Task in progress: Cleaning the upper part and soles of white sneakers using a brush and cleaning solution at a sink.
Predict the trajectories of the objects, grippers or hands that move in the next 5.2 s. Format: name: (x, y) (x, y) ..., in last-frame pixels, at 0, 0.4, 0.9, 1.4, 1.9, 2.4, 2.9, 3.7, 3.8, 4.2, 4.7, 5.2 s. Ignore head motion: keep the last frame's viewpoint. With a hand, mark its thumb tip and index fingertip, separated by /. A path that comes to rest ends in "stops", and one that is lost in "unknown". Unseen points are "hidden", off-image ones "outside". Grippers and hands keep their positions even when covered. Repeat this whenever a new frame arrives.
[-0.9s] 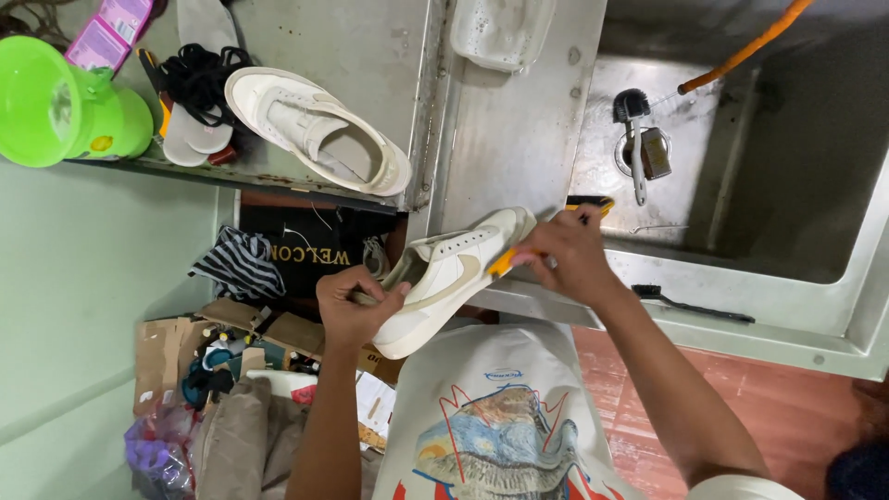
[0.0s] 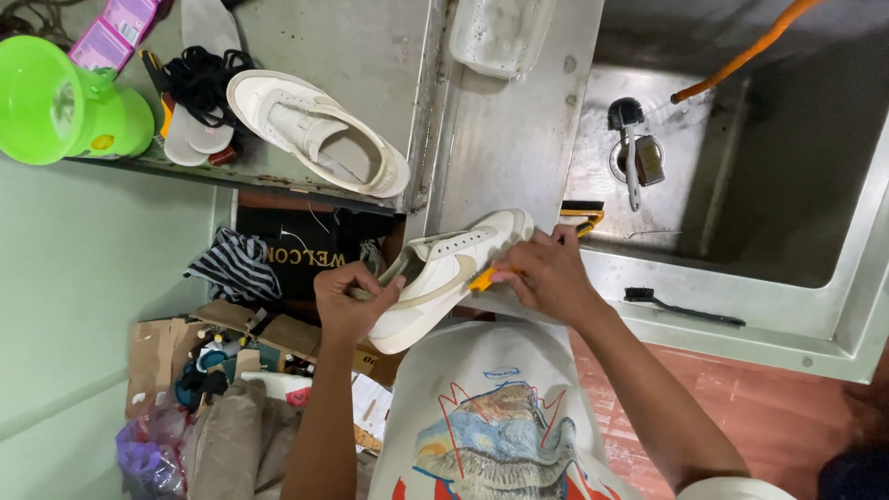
white sneaker with beige swoosh: (444, 278) (448, 280) (475, 268) (531, 181) (524, 181) (514, 182) (515, 185) (526, 189) (529, 191) (565, 226) (516, 199) (521, 205)
yellow long-handled brush: (522, 260) (584, 211) (643, 234) (632, 237) (601, 222) (606, 207) (588, 212) (602, 228) (597, 227) (635, 232) (621, 259) (611, 244)
left hand: (403, 280)/(379, 297) (408, 281)/(385, 297) (429, 245)/(404, 270) (512, 186)/(479, 122) (552, 212)/(510, 103) (552, 207)/(502, 120) (552, 210)/(514, 119) (556, 219)/(528, 129) (569, 225)/(533, 127) (586, 268)/(590, 169) (509, 248)/(553, 148) (520, 246)/(558, 168)
right hand: (495, 273)/(501, 271) (559, 214)/(564, 209) (641, 241)/(631, 233) (656, 240)/(622, 227) (609, 232)/(606, 211) (605, 211)/(605, 199) (590, 221)/(590, 210) (599, 237)/(599, 226) (593, 226)/(594, 220) (634, 236)/(631, 226) (602, 265)/(610, 252) (570, 249)/(582, 253)

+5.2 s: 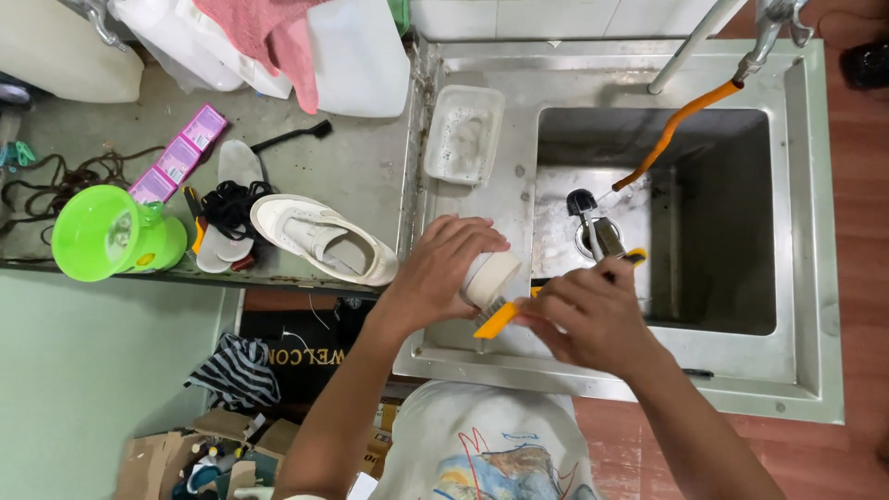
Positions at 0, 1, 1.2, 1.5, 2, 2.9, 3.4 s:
white sneaker with beige swoosh: (483, 278) (496, 311) (501, 318) (505, 317) (496, 316) (478, 319) (462, 316)
yellow long-handled brush: (549, 299) (566, 327) (574, 325) (578, 325) (572, 334) (535, 320) (512, 326)
left hand: (488, 312)/(505, 247) (517, 360)/(522, 290) (515, 386)/(532, 299) (515, 389)/(536, 298) (518, 367)/(514, 296) (478, 366)/(484, 313) (461, 366)/(454, 321)
right hand: (519, 305)/(528, 308) (543, 336)/(549, 330) (543, 340)/(553, 332) (547, 340)/(553, 334) (543, 339)/(551, 334) (513, 333)/(516, 329) (487, 341)/(494, 334)

